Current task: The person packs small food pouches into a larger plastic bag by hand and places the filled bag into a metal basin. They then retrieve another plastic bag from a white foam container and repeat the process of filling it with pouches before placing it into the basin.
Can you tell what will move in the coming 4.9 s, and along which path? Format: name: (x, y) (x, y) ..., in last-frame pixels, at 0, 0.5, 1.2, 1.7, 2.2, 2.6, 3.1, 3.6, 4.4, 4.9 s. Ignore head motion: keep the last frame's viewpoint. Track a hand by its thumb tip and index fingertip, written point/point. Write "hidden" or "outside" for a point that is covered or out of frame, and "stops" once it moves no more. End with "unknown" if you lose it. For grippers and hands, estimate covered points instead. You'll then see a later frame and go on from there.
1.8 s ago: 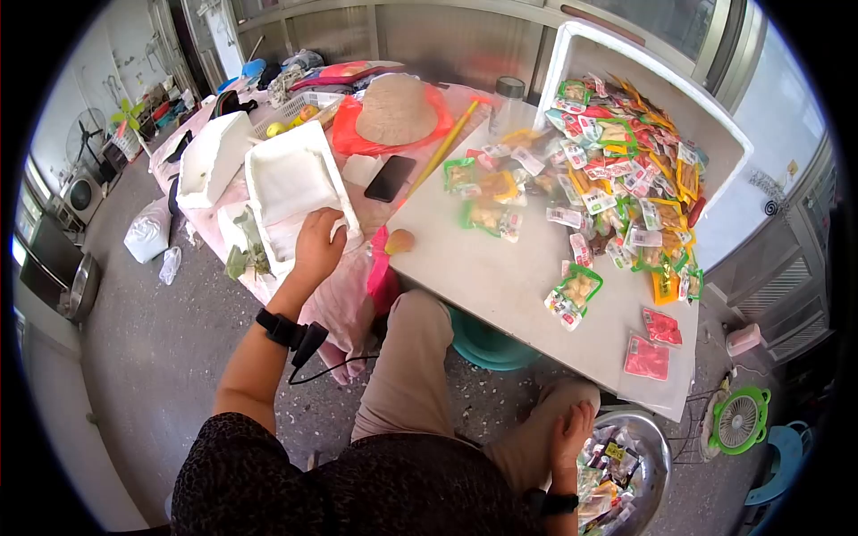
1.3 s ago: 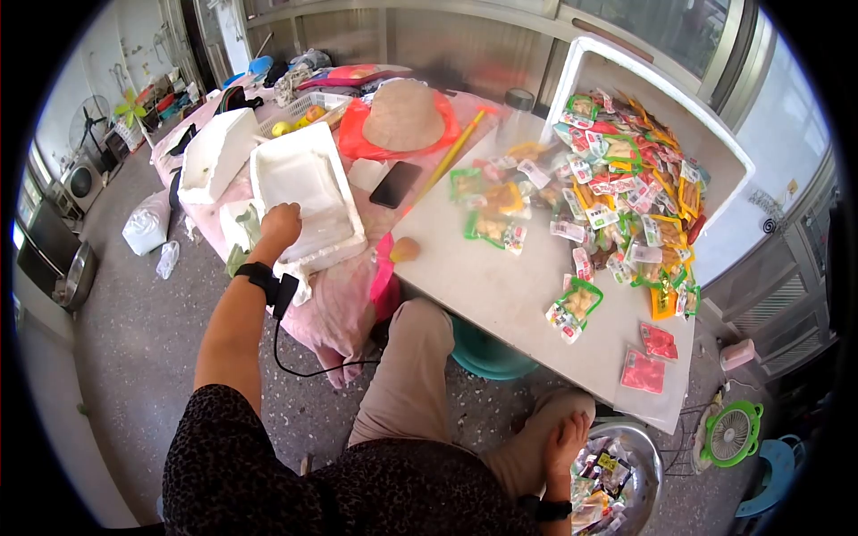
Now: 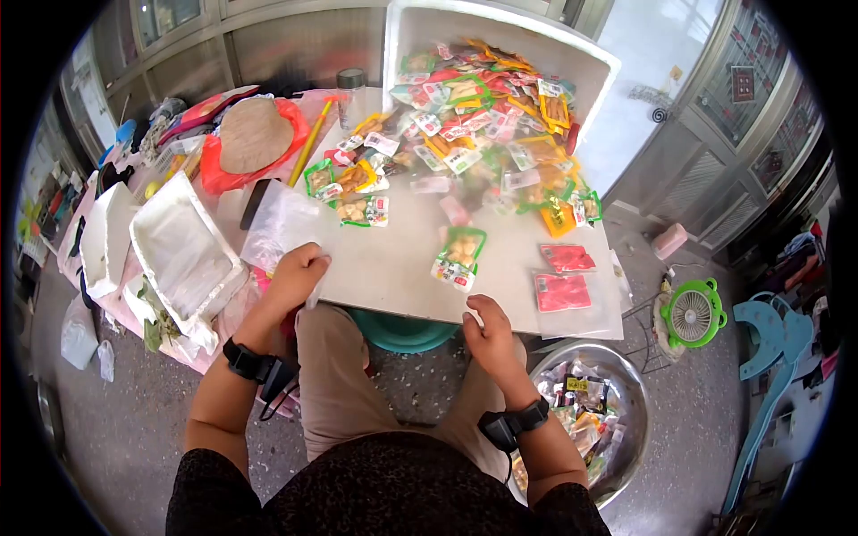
clear plastic bag: (286, 228) (393, 274) (376, 259) (372, 260) (370, 260) (377, 263) (399, 272) (408, 273) (420, 273) (417, 267)
green-edged food pouch: (459, 257) (459, 257) (463, 264) (460, 272) (457, 274) (455, 300) (464, 313) (458, 302) (426, 276) (424, 266)
left hand: (326, 260)/(316, 268) (411, 296)/(410, 301) (396, 286)/(394, 283) (399, 291)/(398, 287) (401, 290)/(399, 289) (405, 293)/(403, 292) (430, 302)/(427, 299) (436, 303)/(436, 300) (442, 311)/(441, 310) (395, 245)/(394, 231)
right hand: (467, 316)/(472, 303) (423, 284)/(418, 286) (435, 315)/(451, 286) (440, 328)/(453, 297) (435, 307)/(457, 268) (461, 317)/(462, 297) (477, 305)/(474, 302) (465, 301)/(457, 291) (447, 305)/(442, 301) (469, 298)/(470, 290)

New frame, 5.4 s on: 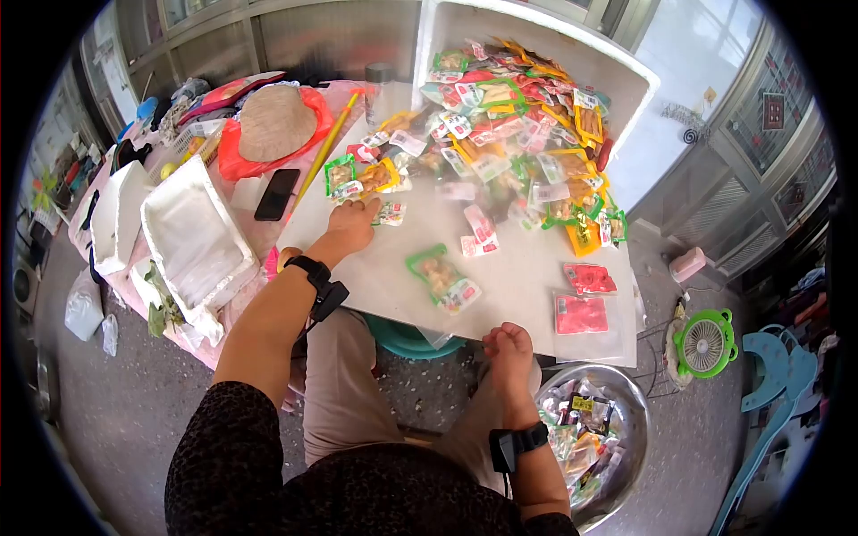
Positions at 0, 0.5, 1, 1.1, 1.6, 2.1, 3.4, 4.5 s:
clear plastic bag: (436, 284) (436, 284) (438, 282) (438, 283) (438, 285) (435, 290) (430, 293) (599, 445)
green-edged food pouch: (442, 279) (442, 279) (444, 279) (442, 278) (436, 277) (429, 277) (414, 283) (598, 442)
green-edged food pouch: (379, 213) (441, 348) (518, 349) (511, 346) (492, 328) (452, 311) (433, 299) (597, 450)
left hand: (366, 226)/(372, 203) (426, 344)/(443, 341) (453, 335)/(446, 323) (450, 328)/(445, 322) (461, 326)/(456, 323) (457, 340)/(452, 337) (426, 342)/(444, 326) outside
right hand: (501, 333)/(502, 325) (472, 345)/(469, 325) (535, 361)/(534, 352) (528, 357)/(527, 347) (507, 338)/(504, 328) (477, 329)/(472, 328) (483, 337)/(496, 310) (604, 456)/(605, 458)

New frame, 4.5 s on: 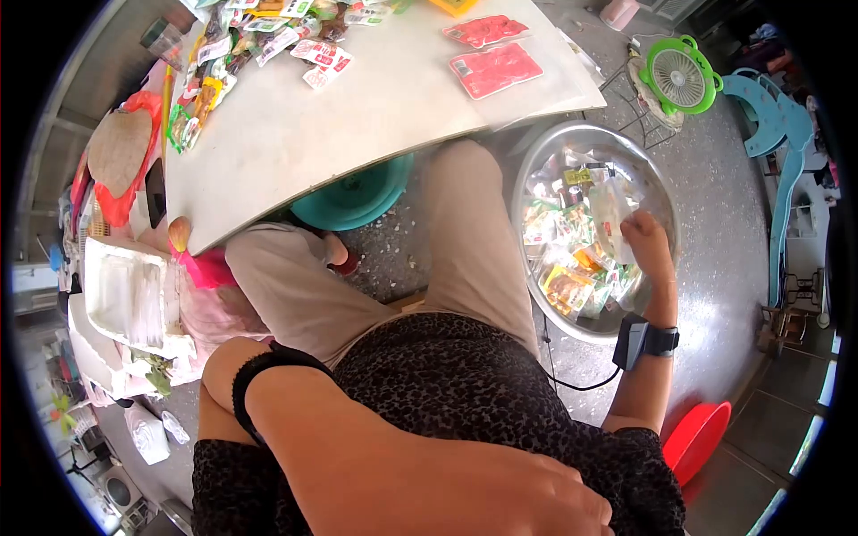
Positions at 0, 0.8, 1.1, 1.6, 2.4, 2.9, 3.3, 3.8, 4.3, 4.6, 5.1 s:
clear plastic bag: (610, 214) (577, 233) hidden hidden hidden hidden hidden hidden hidden hidden hidden
clear plastic bag: hidden hidden hidden hidden (106, 234) (267, 146) (265, 135) (255, 131) (242, 128) (233, 135) (228, 143)
dark meat pouch with red label: (322, 52) (322, 52) (322, 52) (322, 52) (322, 52) (322, 52) (322, 52) (322, 52) (315, 49) (324, 47) (358, 92)
left hand: outside (421, 448)/(440, 446) (202, 250)/(218, 267) (132, 320)/(120, 314) (117, 258)/(118, 256) (268, 180)/(267, 180) (302, 167)/(290, 162) (245, 151)/(243, 149) (275, 161)/(271, 144) (273, 162)/(268, 145) (276, 162)/(269, 151)
right hand: (626, 226)/(629, 230) (583, 251)/(583, 250) (534, 193)/(534, 189) (457, 186)/(452, 175) (419, 167)/(416, 151) (292, 155)/(296, 159) (294, 147)/(300, 151) (297, 131)/(310, 137) (296, 68)/(309, 42) (303, 79)/(307, 53) (343, 52)/(358, 28)

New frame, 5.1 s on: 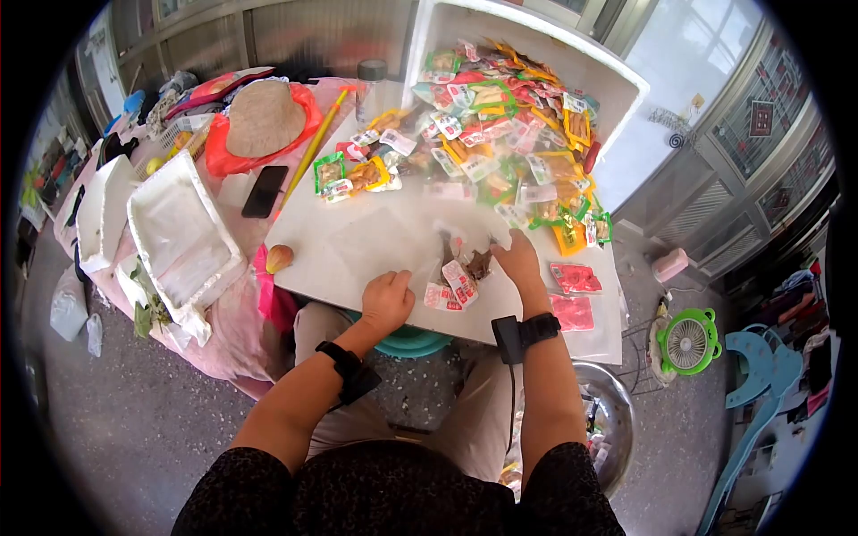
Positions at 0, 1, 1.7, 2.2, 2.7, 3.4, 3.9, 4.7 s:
clear plastic bag: (382, 245) (379, 247) (361, 249) (377, 263) (378, 258) (373, 261) (378, 265) (378, 273)
dark meat pouch with red label: (472, 271) (475, 301) (450, 297) (398, 284) (376, 253) (376, 253) (379, 260) (386, 264)
dark meat pouch with red label: (446, 265) (446, 265) (446, 265) (446, 265) (446, 265) (460, 282) (470, 310) (368, 285)
left hand: (406, 290)/(407, 279) (410, 289)/(406, 286) (390, 293)/(393, 284) (408, 302)/(415, 290) (401, 303)/(408, 291) (397, 303)/(400, 295) (414, 306)/(411, 304) (419, 312)/(417, 310)
right hand: (492, 246)/(509, 234) (514, 286)/(516, 285) (496, 295)/(495, 294) (437, 302)/(431, 301) (420, 288)/(416, 287) (484, 260)/(485, 255) (501, 322)/(505, 312) (417, 308)/(412, 308)

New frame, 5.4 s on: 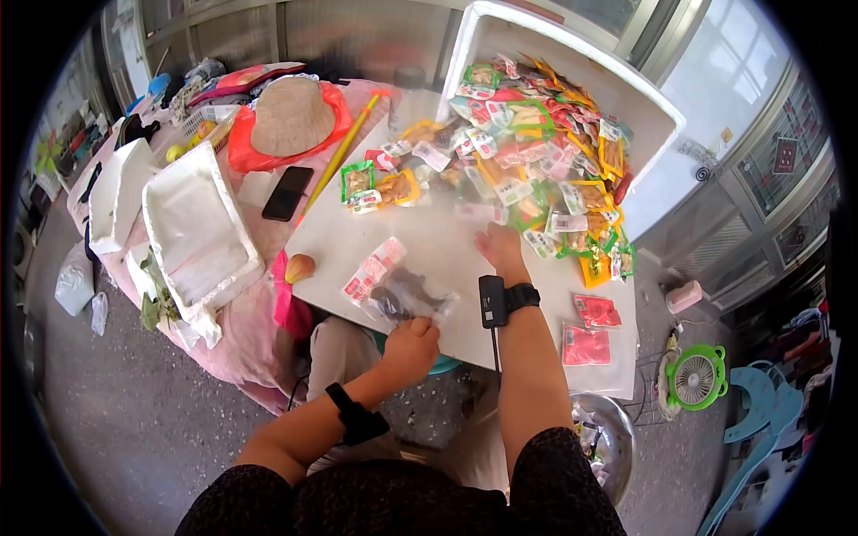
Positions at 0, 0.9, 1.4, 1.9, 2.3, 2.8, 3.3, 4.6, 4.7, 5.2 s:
clear plastic bag: (399, 287) (396, 291) (402, 303) (401, 299) (402, 296) (406, 302) (409, 311) (410, 313) (411, 312) (419, 319)
dark meat pouch with red label: (409, 279) (408, 284) (413, 291) (411, 290) (412, 290) (416, 294) (416, 302) (419, 304) (420, 305) (424, 311)
dark meat pouch with red label: (385, 299) (382, 305) (387, 308) (385, 306) (386, 302) (390, 306) (391, 317) (395, 317) (397, 311) (405, 320)
dark meat pouch with red label: (480, 205) (517, 304) (469, 373) (510, 367) (487, 366) (482, 356) (454, 343) (453, 340) (453, 337) (462, 349)
left hand: (433, 343)/(433, 338) (430, 339)/(427, 332) (455, 352)/(463, 344) (455, 371)/(446, 348) (432, 338)/(427, 335) (435, 344)/(433, 340) (441, 356)/(439, 354) (445, 365)/(449, 359) (449, 365)/(454, 360) (451, 366)/(457, 361)
right hand: (483, 229)/(486, 230) (548, 336)/(549, 325) (501, 412)/(507, 394) (535, 387)/(536, 381) (514, 382)/(515, 372) (509, 370)/(507, 363) (462, 347)/(455, 350) (455, 350)/(452, 351) (446, 347)/(445, 346) (469, 354)/(469, 347)

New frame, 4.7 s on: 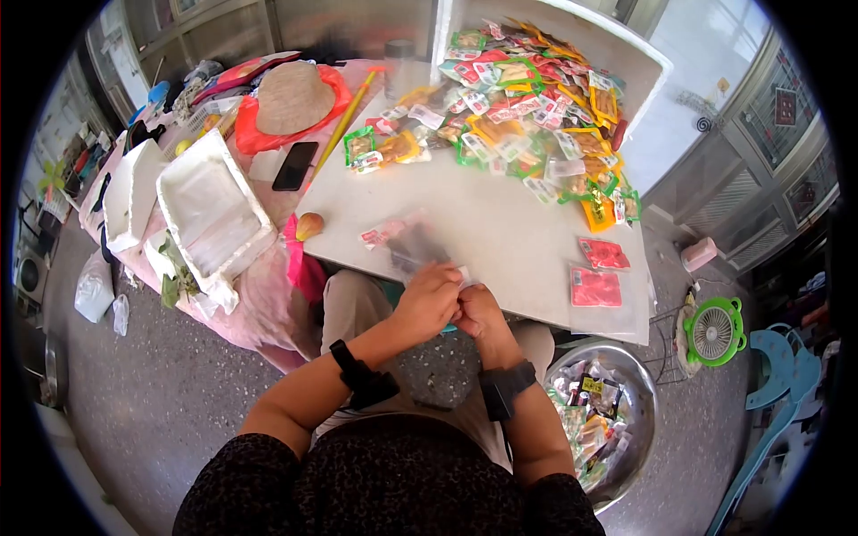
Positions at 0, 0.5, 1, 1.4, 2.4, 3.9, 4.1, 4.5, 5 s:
clear plastic bag: (413, 251) (420, 256) (424, 257) (440, 267) (440, 264) (439, 266) (438, 264) (436, 256) (412, 246)
dark meat pouch with red label: (421, 243) (424, 248) (432, 242) (443, 252) (444, 250) (443, 249) (442, 250) (432, 244) (414, 232)
dark meat pouch with red label: (399, 251) (407, 257) (403, 256) (423, 269) (422, 266) (423, 264) (423, 262) (420, 258) (397, 247)
dark meat pouch with red label: (456, 275) (465, 284) (470, 288) (460, 279) (461, 278) (450, 283) (446, 282) (451, 268) (454, 261)
left hand: (452, 298)/(456, 292) (454, 299)/(459, 292) (453, 285)/(449, 267) (403, 251)/(411, 231) (403, 254)/(410, 244) (403, 243)/(406, 237) (403, 241)/(403, 239) (407, 237)/(409, 226) (453, 289)/(453, 268)
right hand: (450, 286)/(449, 285) (472, 289)/(473, 283) (492, 296)/(488, 281) (485, 287)/(487, 273) (477, 290)/(475, 288) (465, 297)/(469, 298) (461, 288)/(469, 284) (466, 266)/(461, 267) (463, 267)/(465, 269)

